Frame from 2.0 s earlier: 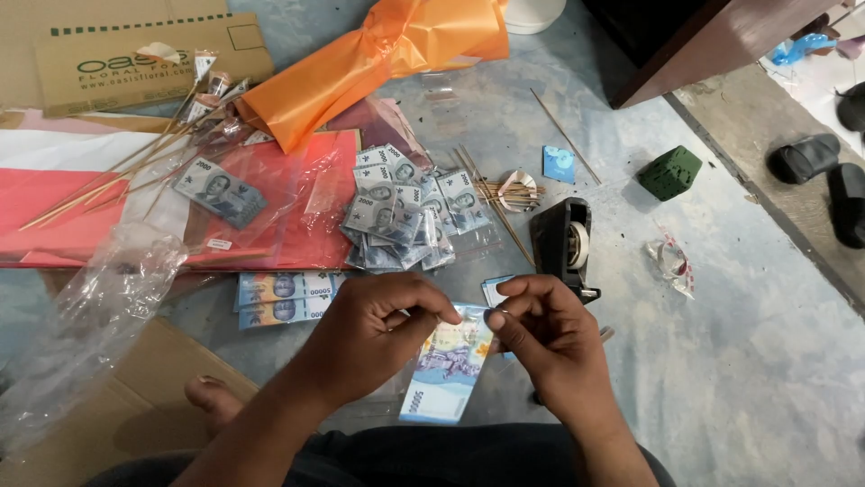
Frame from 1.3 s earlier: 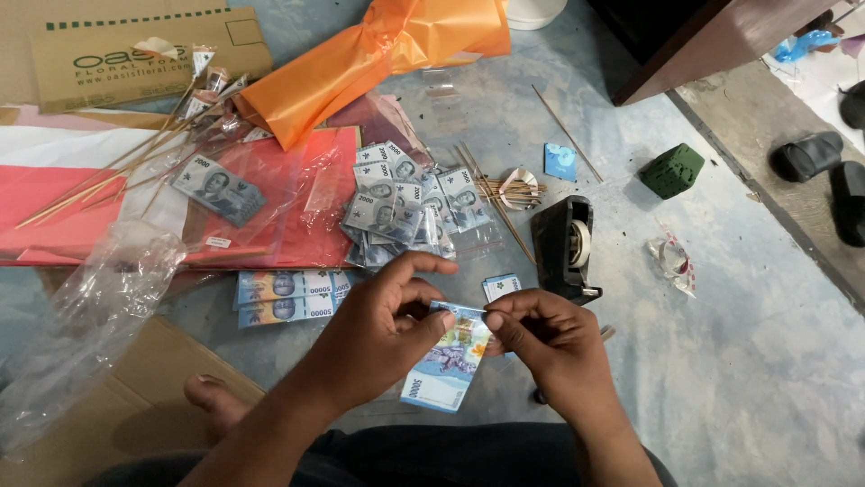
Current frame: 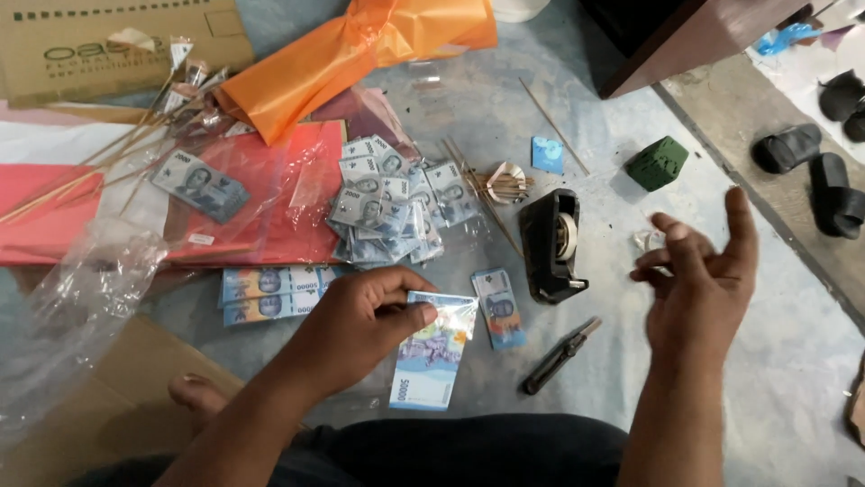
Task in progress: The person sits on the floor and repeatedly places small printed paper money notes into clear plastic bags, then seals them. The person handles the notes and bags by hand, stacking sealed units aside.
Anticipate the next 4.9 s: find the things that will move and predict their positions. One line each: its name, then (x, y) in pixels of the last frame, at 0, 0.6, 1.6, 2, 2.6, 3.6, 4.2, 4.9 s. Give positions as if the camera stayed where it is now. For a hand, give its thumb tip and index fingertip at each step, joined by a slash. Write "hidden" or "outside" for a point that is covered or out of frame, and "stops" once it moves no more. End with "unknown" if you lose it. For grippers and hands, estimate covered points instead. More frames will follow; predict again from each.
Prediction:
blue 50000 note in a clear sleeve: (432, 352) (440, 342) (446, 345) (446, 318) (463, 308) (441, 347) (443, 359) (461, 281)
left hand: (434, 313)/(436, 307) (433, 299)/(438, 286) (439, 305)/(438, 290) (437, 291)/(438, 276) (474, 318)/(471, 300) (444, 310)/(441, 274) (447, 313)/(452, 319) (463, 327)/(475, 284)
right hand: (671, 228)/(736, 193) (576, 274)/(575, 278) (575, 286)/(571, 290) (480, 325)/(475, 300) (476, 310)/(507, 278) (447, 330)/(458, 338) (477, 310)/(479, 316) (460, 349)/(470, 366)

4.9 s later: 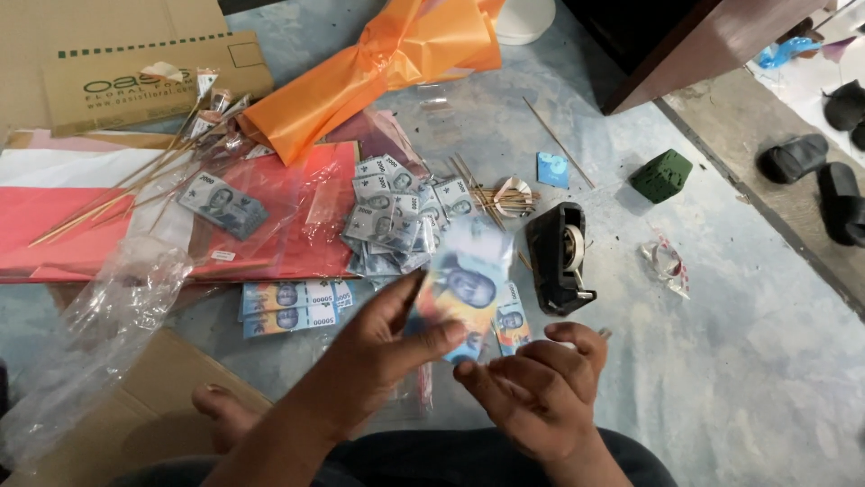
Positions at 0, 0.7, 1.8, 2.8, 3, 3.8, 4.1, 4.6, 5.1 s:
blue 50000 note in a clear sleeve: (461, 288) (432, 258) (472, 245) (314, 306) (322, 304) hidden hidden hidden hidden
stack of sleeved blue 50000 notes: (292, 307) (292, 307) (292, 307) (292, 307) (292, 307) (276, 287) (277, 289) (259, 322) (252, 328)
left hand: (463, 332)/(475, 291) (448, 320)/(445, 285) (449, 326)/(439, 305) (239, 197)/(233, 197) (251, 197)/(249, 201) (253, 195)/(247, 200) (255, 197)/(256, 202) (252, 194)/(250, 201) (240, 189)/(237, 194)
right hand: (461, 355)/(470, 370) (466, 326)/(468, 321) (496, 311)/(502, 306) (303, 361)/(293, 330) (317, 358)/(306, 335) (307, 330)/(300, 305) (306, 346)/(298, 317) (289, 367)/(294, 311) (283, 380)/(282, 312)

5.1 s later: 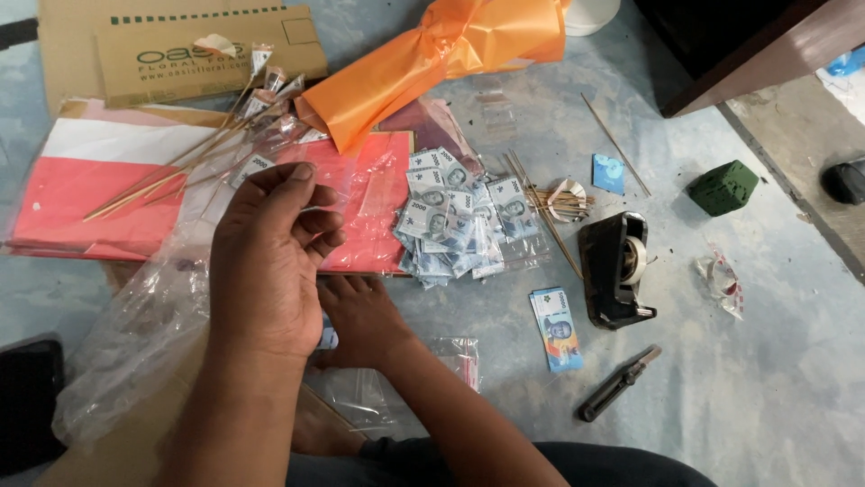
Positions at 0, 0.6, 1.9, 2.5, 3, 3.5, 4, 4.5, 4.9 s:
stack of sleeved blue 50000 notes: (328, 331) hidden (391, 295) (389, 292) (335, 311) (318, 313) (301, 316) (473, 383) (545, 405)
left hand: (305, 174)/(300, 178) (305, 176)/(299, 183) (379, 235)/(377, 252) (398, 246)/(396, 222) (335, 181)/(313, 161) (331, 180)/(323, 173) (325, 182)/(319, 177) (456, 246)/(434, 198) (524, 405)/(486, 310)
right hand: (316, 366)/(316, 297) (328, 332)/(325, 322) (460, 242)/(474, 282) (481, 245)/(442, 292) (318, 331)/(322, 318) (320, 356)/(317, 310) (323, 333)/(317, 278) (489, 342)/(455, 319) (515, 337)/(488, 320)

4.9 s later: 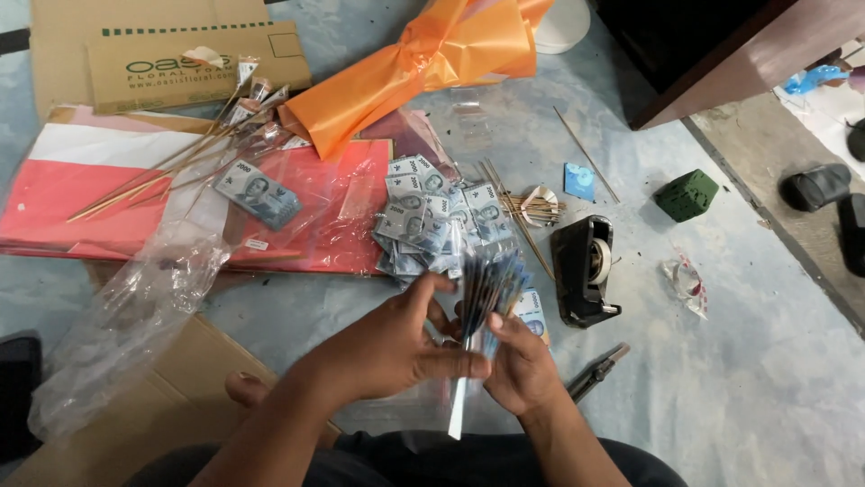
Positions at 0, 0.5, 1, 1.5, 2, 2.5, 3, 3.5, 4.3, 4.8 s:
stack of sleeved blue 50000 notes: (484, 325) (521, 306) (517, 311) (463, 343) (464, 359) (480, 352) (480, 353) (468, 357) (459, 347) (435, 319)
left hand: (489, 366)/(461, 292) (382, 317)/(396, 320) (421, 287)/(413, 274) (485, 303)/(469, 256) (482, 302)/(479, 293) (484, 453)/(503, 275) (479, 443)/(492, 265) (495, 342)/(478, 254) (500, 365)/(477, 256) (454, 285)/(439, 238)
right hand: (487, 316)/(463, 303) (559, 281)/(495, 269) (549, 285)/(494, 269) (452, 356)/(422, 315) (454, 343)/(426, 343) (481, 309)/(449, 304) (471, 352)/(443, 327) (441, 385)/(430, 375) (424, 381)/(460, 291) (442, 396)/(424, 344)

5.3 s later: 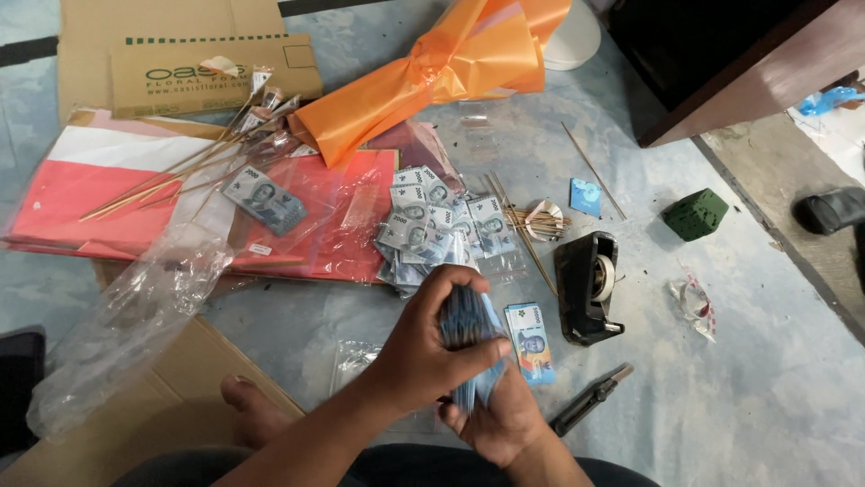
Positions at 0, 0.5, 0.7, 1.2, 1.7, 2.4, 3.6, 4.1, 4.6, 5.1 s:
stack of sleeved blue 50000 notes: (472, 345) (482, 321) (484, 333) (485, 315) (481, 330) (474, 408) (427, 344) (416, 328) (423, 303) (335, 327)
left hand: (501, 348)/(482, 296) (475, 307)/(450, 245) (481, 333)/(470, 289) (463, 313)/(454, 276) (423, 271)/(419, 294) (495, 339)/(447, 344) (439, 275)/(396, 294) (390, 236)/(368, 245) (434, 311)/(443, 281) (328, 168)/(309, 164)
right hand: (480, 343)/(434, 341) (522, 303)/(518, 310) (518, 304)/(527, 302) (512, 308)/(521, 282) (501, 328)/(513, 318) (444, 380)/(433, 371) (428, 372)/(425, 357) (446, 333)/(447, 328) (473, 319)/(465, 286) (358, 315)/(355, 312)

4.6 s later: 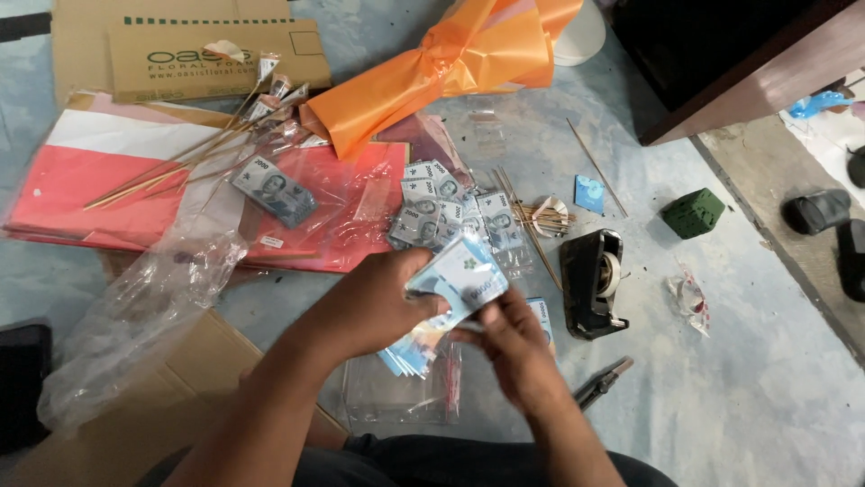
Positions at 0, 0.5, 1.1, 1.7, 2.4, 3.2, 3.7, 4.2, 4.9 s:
stack of sleeved blue 50000 notes: (443, 300) (344, 322) (295, 334) stops
loose blue 50000 note: hidden hidden hidden hidden (525, 320) (551, 345) (468, 414) (494, 400) (587, 310)
empty clear plastic sleeve: hidden hidden hidden hidden hidden (455, 331) (482, 343) (490, 332) (500, 320)
left hand: (445, 306)/(451, 276) (341, 159)/(319, 154) (346, 165)/(340, 167) (421, 262)/(408, 241) (434, 314)/(425, 293) (427, 286)/(408, 254) (457, 303)/(429, 283) (463, 311)/(427, 238) (489, 345)/(486, 342)
right hand: (482, 314)/(470, 280) (361, 309)/(357, 305) (379, 291)/(380, 288) (438, 358)/(436, 353) (519, 345)/(545, 332) (588, 342)/(583, 335) (498, 394)/(501, 395) (529, 383)/(525, 385) (620, 324)/(618, 300)

